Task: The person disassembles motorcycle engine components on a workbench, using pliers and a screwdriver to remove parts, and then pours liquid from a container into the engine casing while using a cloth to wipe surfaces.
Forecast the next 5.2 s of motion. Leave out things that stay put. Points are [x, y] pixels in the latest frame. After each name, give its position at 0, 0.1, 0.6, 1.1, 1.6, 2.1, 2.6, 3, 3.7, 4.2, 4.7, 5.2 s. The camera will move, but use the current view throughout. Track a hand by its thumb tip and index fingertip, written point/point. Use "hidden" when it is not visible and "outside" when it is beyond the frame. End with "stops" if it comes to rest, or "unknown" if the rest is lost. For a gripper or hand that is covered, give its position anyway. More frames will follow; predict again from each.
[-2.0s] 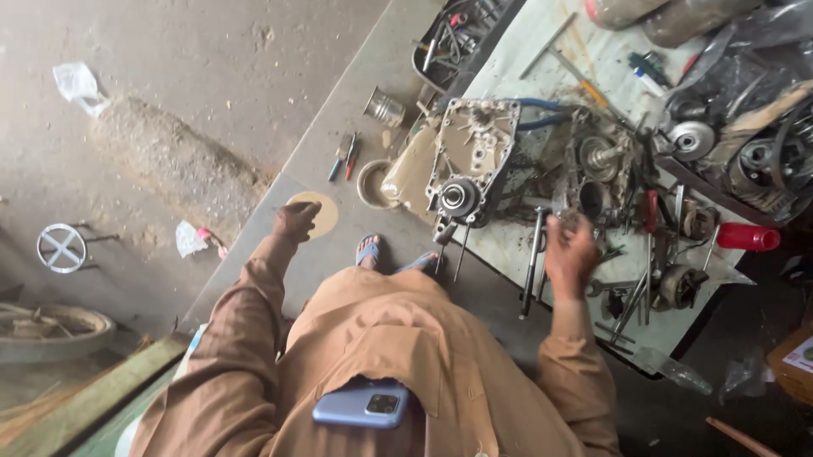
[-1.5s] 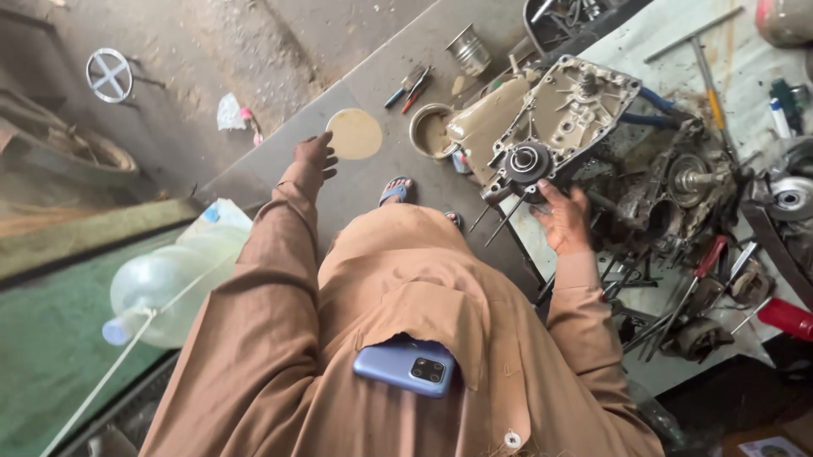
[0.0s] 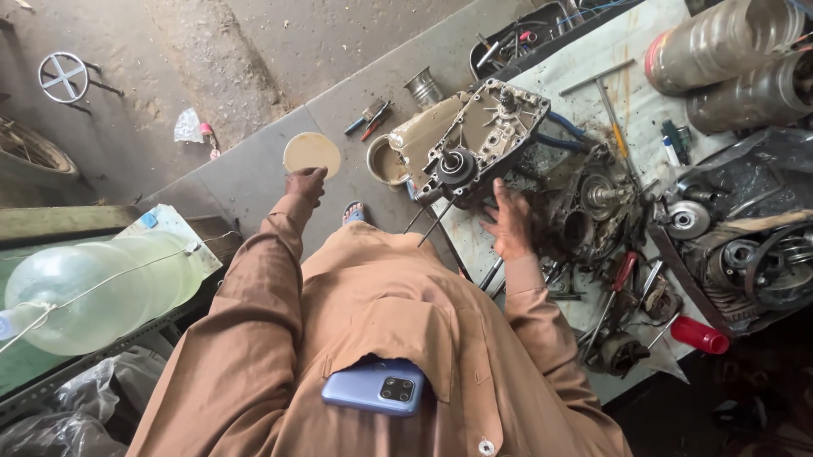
silver engine crankcase half: [484, 142] [484, 142] [480, 137] [483, 133] [484, 136] [482, 137] [484, 138] [485, 139] [480, 137] [476, 137] [476, 142] [445, 150]
left hand: [324, 168]/[323, 171] [321, 172]/[320, 176] [291, 196]/[290, 200] [284, 195]/[278, 198] [271, 188]/[266, 190] [262, 192]/[258, 194] [268, 222]/[263, 226] [275, 243]/[267, 247] [295, 198]/[306, 208] [335, 148]/[363, 154] [347, 135]/[369, 154] [299, 149]/[328, 168]
right hand: [499, 183]/[499, 185] [492, 180]/[493, 183] [486, 160]/[498, 174] [486, 156]/[492, 166] [486, 167]/[499, 173] [489, 169]/[495, 170] [493, 161]/[501, 166] [490, 146]/[519, 168] [487, 148]/[482, 146] [485, 146]/[476, 144] [486, 145]/[476, 143] [458, 158]/[450, 157]

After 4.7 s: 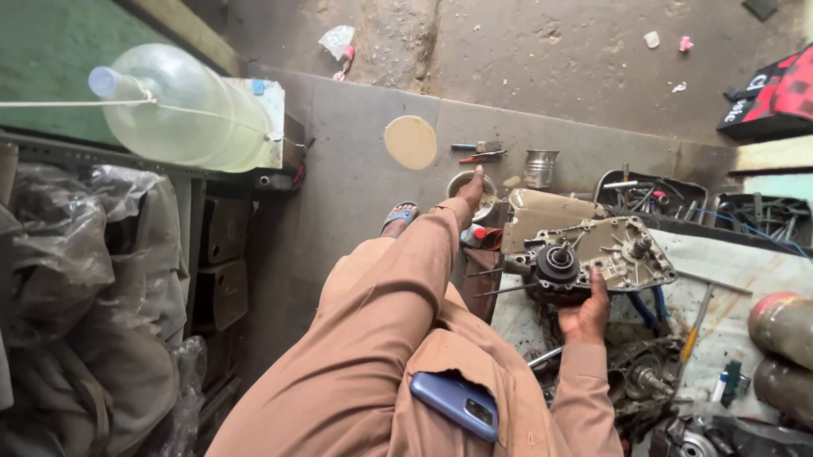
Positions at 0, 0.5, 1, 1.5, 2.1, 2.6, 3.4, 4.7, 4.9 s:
silver engine crankcase half: [588, 258] [553, 241] [594, 265] [598, 262] [586, 255] [590, 256] stops
left hand: [483, 162]/[481, 188] [442, 143]/[446, 174] [492, 156]/[488, 188] [493, 155]/[482, 185] [529, 132]/[536, 161] [490, 135]/[483, 160] [478, 153]/[477, 176] [470, 164]/[451, 179] [458, 179]/[432, 192]
right hand: [597, 269]/[585, 258] [561, 256]/[550, 249] [591, 274]/[590, 267] [598, 273]/[599, 264] [589, 270]/[578, 260] [590, 266]/[581, 257] [593, 271]/[580, 260] [596, 273]/[586, 264] [594, 274]/[587, 266]

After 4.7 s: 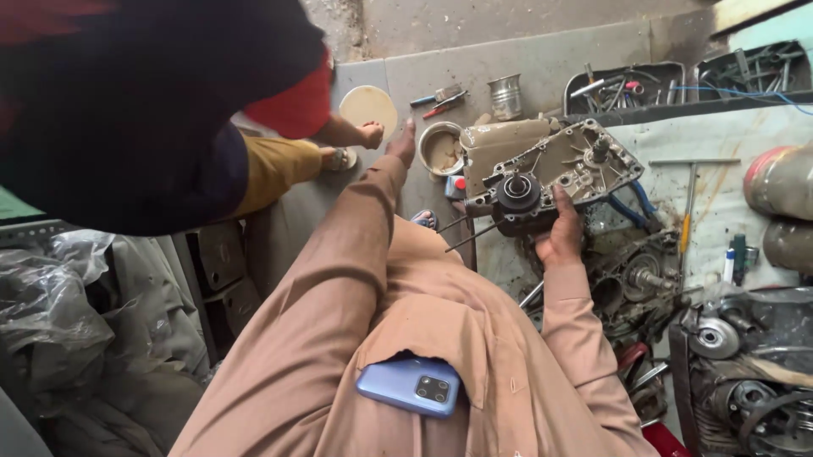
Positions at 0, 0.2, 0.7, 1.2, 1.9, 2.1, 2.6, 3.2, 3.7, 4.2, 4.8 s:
silver engine crankcase half: [554, 175] [552, 178] [554, 176] [557, 176] [549, 169] [568, 154] [596, 84] [607, 58] [608, 42] [607, 32] [612, 19]
round steel bowl: [443, 149] [443, 149] [443, 149] [443, 149] [426, 112] [456, 116] [545, 125] [571, 118] [582, 113] [579, 112] [586, 109]
left hand: [413, 117]/[404, 139] [407, 136]/[390, 157] [399, 144]/[390, 168] [392, 160]/[383, 171] [401, 123]/[396, 122] [421, 124]/[422, 124] [493, 110]/[482, 97] [503, 84]/[496, 52] [507, 71]/[506, 38] [503, 64]/[508, 29] [509, 56]/[512, 22]
right hand: [559, 188]/[550, 182] [557, 190]/[552, 184] [558, 191]/[555, 182] [557, 194]/[561, 189] [557, 189]/[560, 181] [575, 175]/[578, 164] [597, 105]/[623, 93] [584, 96]/[676, 41] [586, 89]/[687, 24] [586, 82]/[692, 18] [585, 74]/[694, 14]

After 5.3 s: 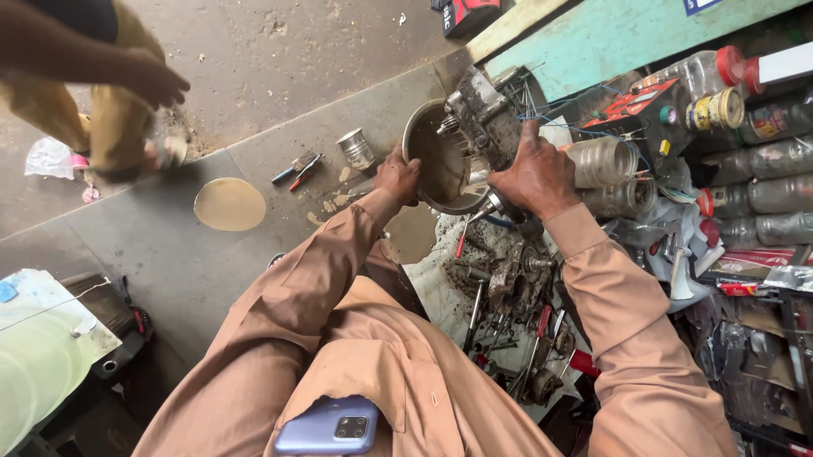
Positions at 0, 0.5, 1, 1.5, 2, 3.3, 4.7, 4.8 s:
silver engine crankcase half: [489, 137] [486, 141] [485, 141] [484, 140] [486, 139] [476, 146] [466, 151] [466, 151]
round steel bowl: [448, 156] [449, 157] [446, 159] [448, 157] [447, 157] [440, 162] [434, 168] [434, 168]
left hand: [415, 160]/[406, 131] [417, 160]/[410, 130] [418, 163]/[408, 130] [419, 160]/[410, 130] [421, 159]/[411, 132] [414, 163]/[409, 140] [407, 168]/[394, 143] [406, 168]/[394, 143]
right hand: [486, 172]/[537, 122] [493, 179]/[531, 130] [484, 183]/[524, 136] [481, 185]/[525, 136] [484, 185]/[527, 134] [483, 186]/[522, 136] [472, 193]/[512, 143] [472, 193]/[512, 144]

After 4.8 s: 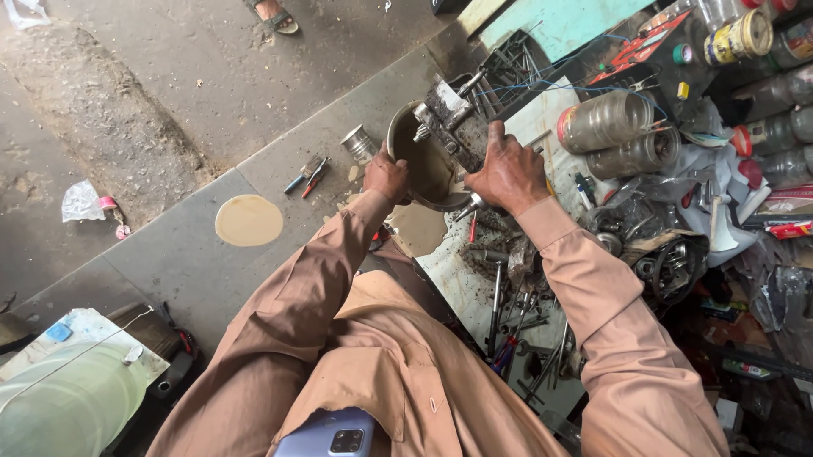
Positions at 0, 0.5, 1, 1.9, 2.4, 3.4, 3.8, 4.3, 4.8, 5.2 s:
silver engine crankcase half: [453, 137] [473, 146] [497, 186] [519, 208] [508, 201] [498, 209] stops
round steel bowl: [429, 157] [427, 164] [428, 182] [397, 178] [301, 211] [337, 216] [341, 218] [346, 220] [351, 220] [355, 219]
left hand: [401, 162]/[386, 138] [397, 168]/[381, 143] [397, 182]/[393, 158] [363, 193]/[362, 189] [277, 232]/[271, 226] [310, 228]/[307, 219] [317, 227]/[312, 221] [317, 230]/[316, 219] [325, 230]/[323, 223] [326, 230]/[325, 221]
right hand: [468, 179]/[501, 121] [476, 179]/[507, 137] [507, 200]/[516, 174] [531, 212]/[525, 209] [506, 205]/[521, 191] [460, 246]/[464, 241] [456, 290]/[465, 279] [434, 281]/[446, 255] [368, 251]/[372, 221] [430, 277]/[444, 252]

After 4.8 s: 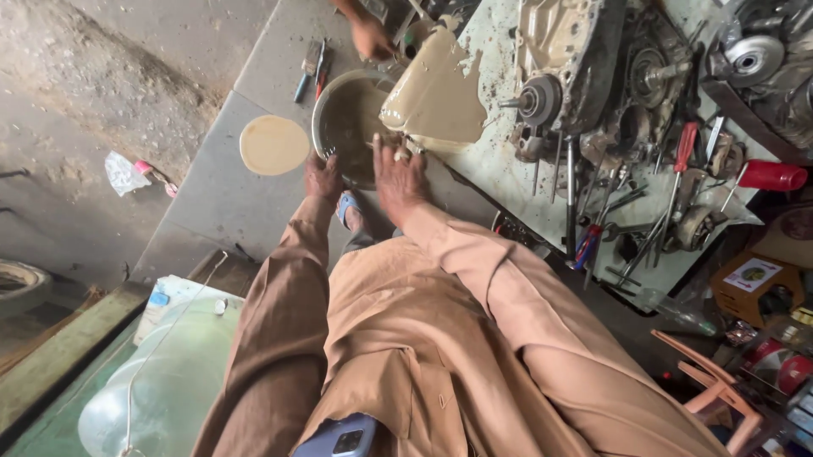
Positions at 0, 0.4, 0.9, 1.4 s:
round steel bowl: [365, 129] [368, 127] [372, 118] [370, 113]
left hand: [336, 154]/[333, 143] [338, 153]/[335, 141] [339, 140]/[335, 129] [336, 138]/[332, 126]
right hand: [390, 172]/[384, 132] [479, 180]/[491, 143] [391, 152]/[380, 114] [467, 139]/[471, 105]

